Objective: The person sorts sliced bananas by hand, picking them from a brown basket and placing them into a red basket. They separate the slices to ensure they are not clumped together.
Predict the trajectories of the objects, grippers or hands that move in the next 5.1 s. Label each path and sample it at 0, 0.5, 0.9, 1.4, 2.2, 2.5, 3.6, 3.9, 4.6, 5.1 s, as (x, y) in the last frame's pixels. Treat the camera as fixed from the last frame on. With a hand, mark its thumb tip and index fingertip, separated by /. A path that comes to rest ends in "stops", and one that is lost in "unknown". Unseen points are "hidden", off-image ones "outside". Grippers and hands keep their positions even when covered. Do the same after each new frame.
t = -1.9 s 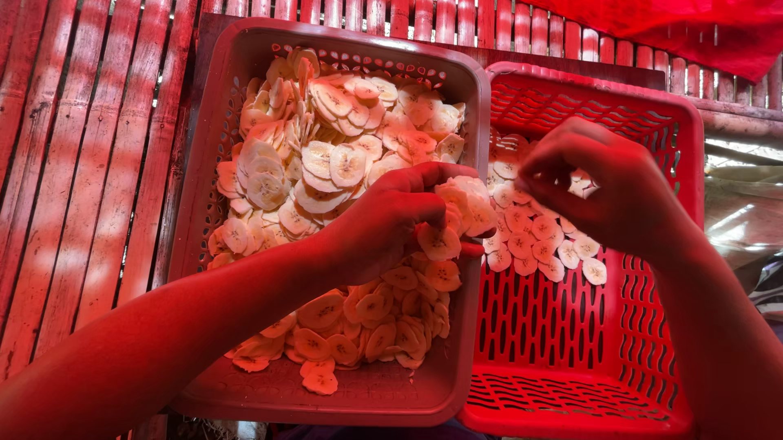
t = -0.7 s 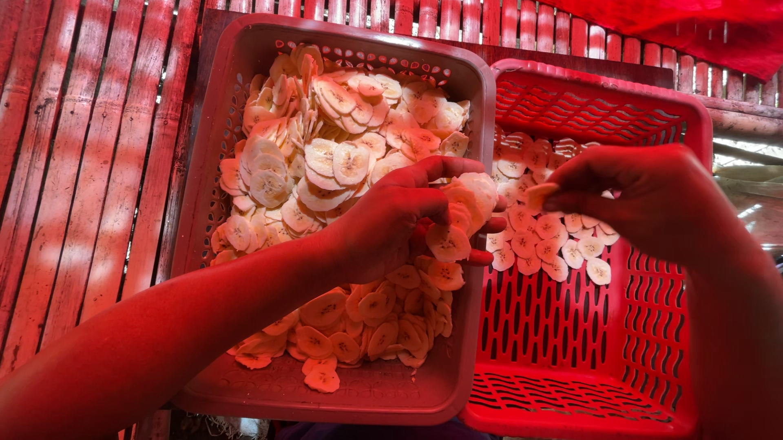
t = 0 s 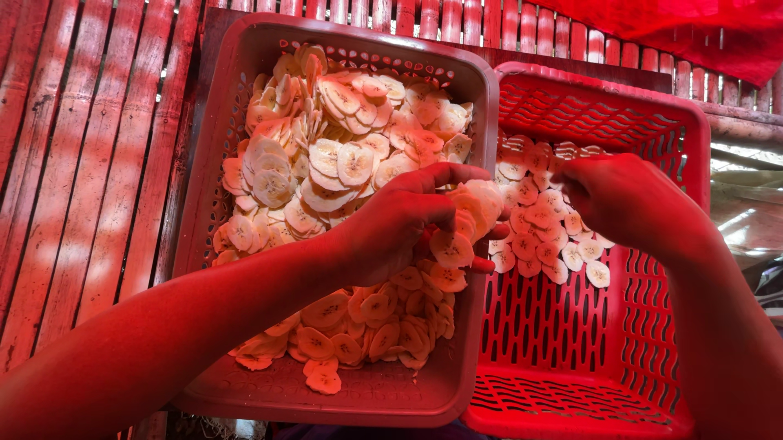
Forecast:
bunch of banana slices: (471, 214) (463, 204) (462, 197) (461, 194) (456, 181) (455, 185) (472, 209) (472, 205) (484, 210) (478, 208)
banana slice: hidden (455, 236) (457, 217) (504, 190) hidden hidden hidden hidden hidden hidden
left hand: (458, 217)/(489, 186) (449, 214)/(479, 175) (451, 181)/(474, 163) (476, 202)/(482, 173) (480, 216)/(471, 151) (476, 212)/(470, 162) (454, 164)/(492, 170) (445, 155)/(496, 175) (469, 241)/(501, 182) (452, 196)/(485, 169)
right hand: (571, 190)/(560, 177) (490, 280)/(491, 224) (486, 231)/(480, 217) (542, 191)/(528, 182) (516, 231)/(509, 227) (499, 238)/(500, 235) (527, 229)/(508, 210) (477, 239)/(472, 193) (519, 253)/(523, 242) (497, 264)/(497, 215)

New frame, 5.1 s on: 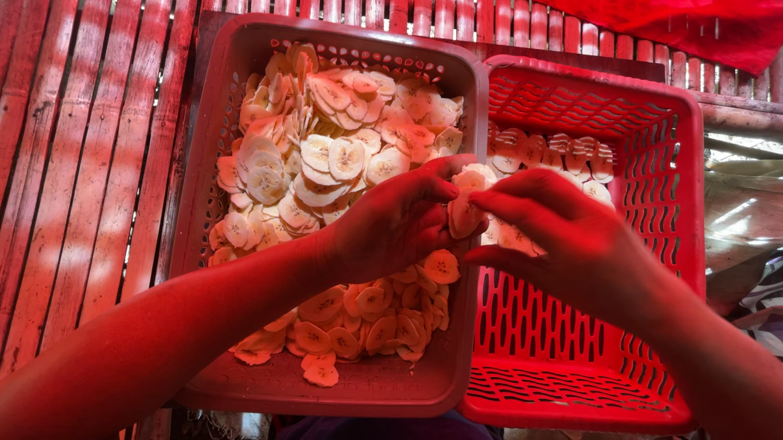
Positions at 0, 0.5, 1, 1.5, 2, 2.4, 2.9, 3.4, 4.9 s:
banana slice: hidden hidden (481, 219) (504, 263) (485, 275) stops
banana slice: hidden hidden hidden hidden hidden hidden (481, 223) (512, 268) (511, 270)
left hand: (443, 188)/(476, 161) (447, 187)/(480, 174) (457, 204)/(485, 162) (457, 183)/(485, 158) (445, 156)/(488, 164) (436, 143)/(496, 172) (466, 198)/(489, 178) (457, 205)/(479, 170) (459, 214)/(481, 189)
right hand: (488, 254)/(487, 205) (478, 226)/(478, 181) (499, 232)/(505, 220) (509, 261)/(511, 263) (532, 252)/(514, 237) (475, 235)/(470, 199) (491, 238)/(493, 223) (528, 255)/(532, 258) (549, 280)/(565, 268)

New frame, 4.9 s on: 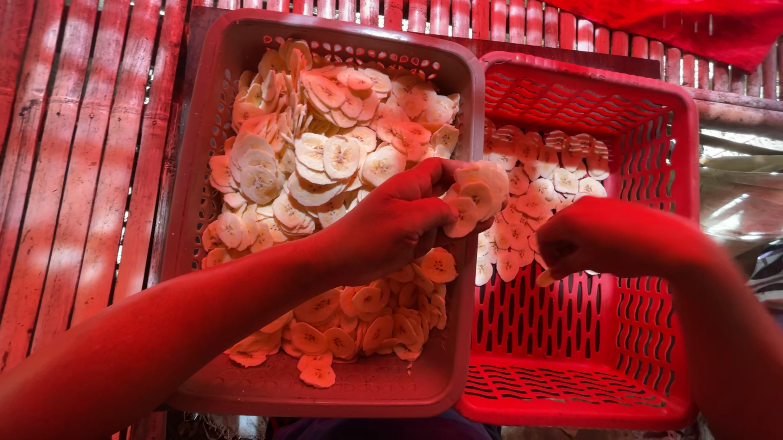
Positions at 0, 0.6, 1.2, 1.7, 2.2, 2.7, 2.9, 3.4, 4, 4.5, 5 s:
bunch of banana slices: (477, 196) (473, 204) (475, 183) (474, 183) (485, 190) (484, 193) (477, 194) (480, 182) (485, 181) (498, 154) (503, 165)
banana slice: hidden hidden (519, 202) (481, 290) (480, 298) stops
left hand: (457, 212)/(479, 186) (448, 207)/(484, 175) (455, 176)/(479, 161) (451, 175)/(477, 155) (457, 188)/(488, 172) (469, 189)/(491, 186) (464, 184)/(485, 183) (459, 173)/(480, 160) (461, 177)/(485, 162) (481, 170)/(512, 146) (489, 171)/(506, 143)
right hand: (548, 277)/(563, 265) (489, 250)/(484, 200) (540, 208)/(524, 201) (496, 279)/(496, 281) (486, 231)/(492, 182) (490, 232)/(494, 200) (485, 228)/(492, 199) (518, 302)/(523, 281) (524, 222)/(524, 203) (500, 184)/(517, 151) (570, 167)/(562, 155)

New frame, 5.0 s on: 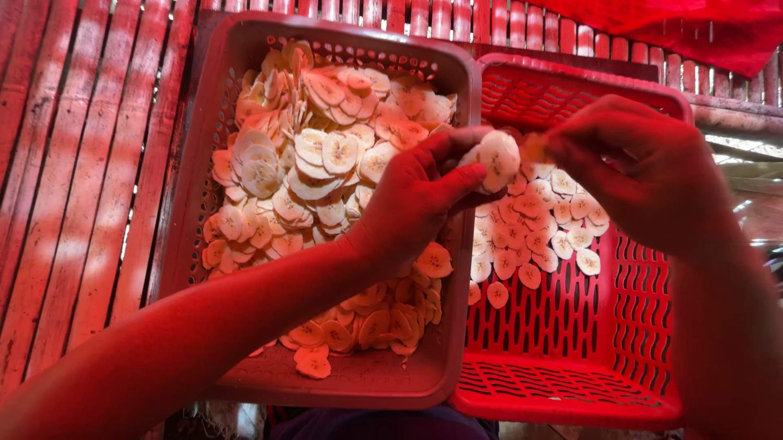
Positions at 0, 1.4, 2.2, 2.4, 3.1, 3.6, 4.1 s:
bunch of banana slices: (494, 160) (477, 148) (485, 172) (483, 170) (482, 161) (489, 176) (487, 175)
banana slice: (536, 149) (517, 290) stops
banana slice: hidden hidden hidden hidden (495, 170) (593, 237) hidden
left hand: (480, 166)/(497, 139) (466, 161)/(476, 137) (473, 176)/(484, 145) (465, 172)/(478, 146) (468, 171)/(483, 148) (470, 177)/(485, 154) (462, 175)/(483, 157)
right hand: (558, 161)/(550, 151) (484, 175)/(484, 146) (555, 258)/(552, 260) (565, 244)/(565, 249) (511, 172)/(503, 158) (599, 230)/(593, 228) (606, 120)/(607, 109)

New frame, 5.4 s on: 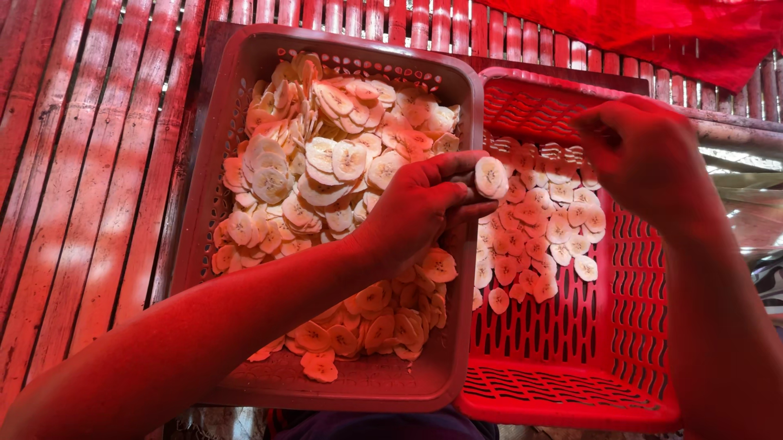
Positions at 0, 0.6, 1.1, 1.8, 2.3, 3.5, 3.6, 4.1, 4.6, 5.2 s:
bunch of banana slices: (491, 177) (491, 163) (485, 156) (491, 168) (491, 170) (482, 166) (486, 167) (483, 178) (481, 173) (485, 191)
left hand: (465, 190)/(490, 160) (480, 183)/(491, 154) (471, 162)/(478, 141) (465, 165)/(488, 150) (477, 183)/(486, 151) (464, 167)/(482, 142) (466, 167)/(480, 148) (464, 175)/(485, 150) (468, 175)/(482, 151) (475, 186)/(480, 166)
right hand: (578, 133)/(577, 125) (498, 177)/(502, 167) (560, 152)/(555, 144) (507, 216)/(499, 167) (518, 183)/(508, 175) (498, 182)/(498, 171) (505, 176)/(502, 174) (518, 178)/(517, 173) (509, 192)/(501, 168) (558, 149)/(559, 143)

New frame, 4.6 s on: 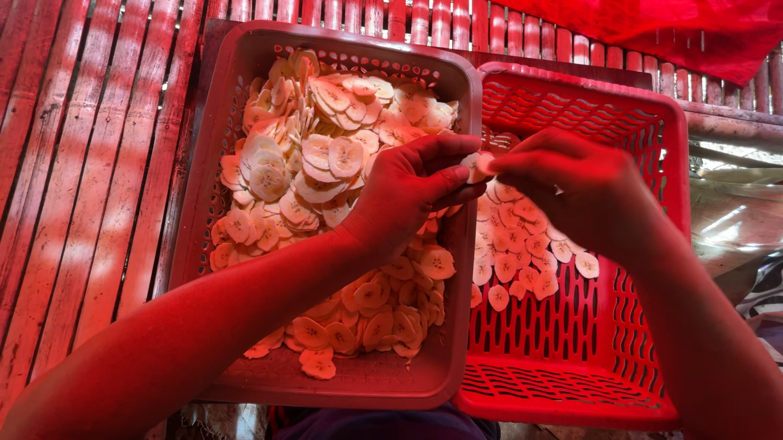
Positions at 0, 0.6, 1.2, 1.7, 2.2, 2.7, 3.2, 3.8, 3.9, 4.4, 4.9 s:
bunch of banana slices: (477, 167) (481, 186) hidden hidden hidden hidden hidden hidden hidden hidden hidden
handful of banana slices: hidden hidden hidden (323, 128) (341, 109) (440, 159) (444, 184) (441, 198) stops
banana slice: hidden hidden hidden hidden hidden hidden hidden hidden hidden (525, 140) (546, 146)
left hand: (463, 169)/(478, 146) (471, 181)/(476, 161) (426, 93)/(439, 71) (339, 132)/(355, 61) (377, 63)/(386, 55) (436, 111)/(457, 144) (450, 150)/(481, 181) (430, 150)/(480, 194) (432, 147)/(481, 193) (442, 150)/(487, 202) (440, 149)/(485, 196)
right hand: (505, 187)/(496, 162) (556, 144)/(557, 138) (551, 185)/(561, 176) (511, 180)/(526, 166) (500, 184)/(512, 170) (515, 159)/(509, 127) (534, 140)/(537, 129) (541, 138)/(527, 123) (509, 182)/(502, 148) (543, 143)/(533, 137) (556, 149)/(556, 143)

